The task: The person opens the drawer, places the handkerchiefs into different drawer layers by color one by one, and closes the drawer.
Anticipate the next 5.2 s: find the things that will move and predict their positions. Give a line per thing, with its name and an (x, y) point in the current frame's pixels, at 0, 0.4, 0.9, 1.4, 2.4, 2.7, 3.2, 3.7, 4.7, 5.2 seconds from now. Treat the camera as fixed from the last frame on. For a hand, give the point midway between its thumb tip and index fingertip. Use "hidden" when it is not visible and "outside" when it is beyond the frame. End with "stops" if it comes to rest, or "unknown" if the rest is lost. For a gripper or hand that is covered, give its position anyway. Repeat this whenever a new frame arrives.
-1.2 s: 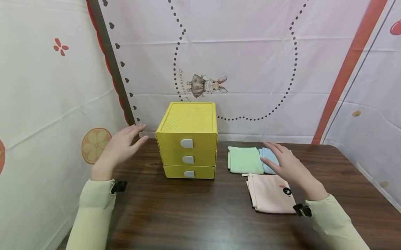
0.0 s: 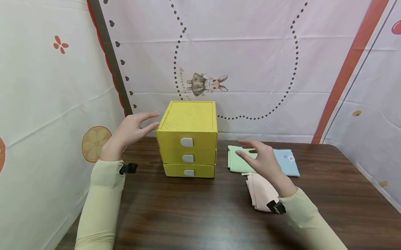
yellow plastic drawer with white handle: (187, 140) (187, 140) (187, 140) (187, 140) (187, 140) (187, 140) (187, 140) (186, 141) (185, 146) (184, 149)
right hand: (236, 148) (226, 149) (215, 150) (206, 151) (192, 149) (189, 147) (189, 146) (188, 147) (187, 154) (186, 159)

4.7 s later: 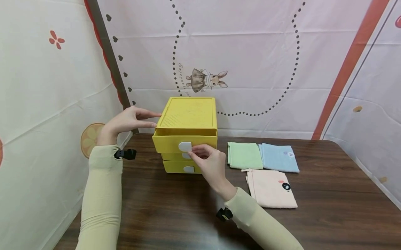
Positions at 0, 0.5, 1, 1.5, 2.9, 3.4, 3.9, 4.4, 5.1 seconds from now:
yellow plastic drawer with white handle: (185, 143) (184, 146) (183, 149) (183, 152) (181, 157) (181, 160) (180, 162) stops
right hand: (187, 152) (185, 157) (185, 161) (185, 165) (183, 173) (183, 176) (182, 179) (182, 182) (183, 183)

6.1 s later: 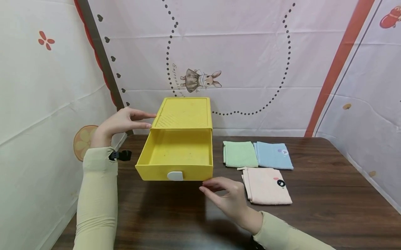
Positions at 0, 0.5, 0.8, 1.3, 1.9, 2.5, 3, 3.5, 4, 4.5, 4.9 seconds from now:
right hand: (200, 188) (211, 185) (217, 179) (231, 174) (249, 169) (264, 169) (274, 171) (278, 177) (279, 180) stops

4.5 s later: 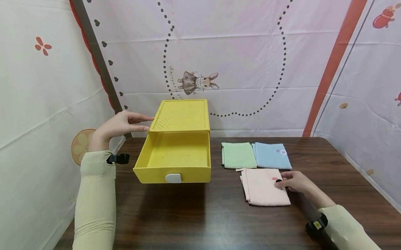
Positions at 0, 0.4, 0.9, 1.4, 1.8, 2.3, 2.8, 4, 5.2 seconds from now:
folded pink handkerchief: (265, 187) (265, 187) (265, 185) (264, 184) (266, 181) (266, 178) (264, 170) (257, 155) (248, 140)
right hand: (276, 182) (275, 181) (276, 179) (275, 175) (275, 171) (275, 166) (274, 159) (268, 143) (259, 126)

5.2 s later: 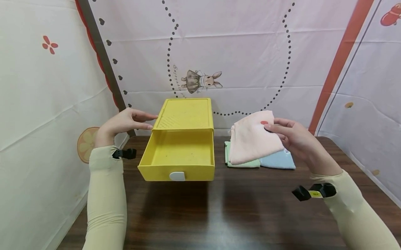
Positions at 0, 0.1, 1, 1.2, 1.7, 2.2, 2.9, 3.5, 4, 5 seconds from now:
folded pink handkerchief: (254, 138) (253, 137) (234, 126) (229, 126) (216, 130) (206, 134) (195, 138) (192, 142) (190, 144) (176, 139)
right hand: (263, 125) (261, 124) (241, 112) (235, 112) (221, 115) (211, 119) (201, 126) (200, 136) (202, 143) (180, 131)

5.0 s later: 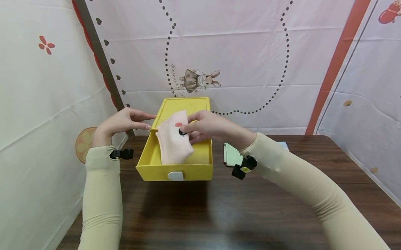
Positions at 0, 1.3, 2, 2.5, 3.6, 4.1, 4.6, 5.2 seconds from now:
folded pink handkerchief: (174, 139) (175, 143) (182, 152) (181, 152) stops
right hand: (177, 131) (191, 138) (197, 149) (197, 146) (192, 140) (197, 137) (199, 139) (198, 144)

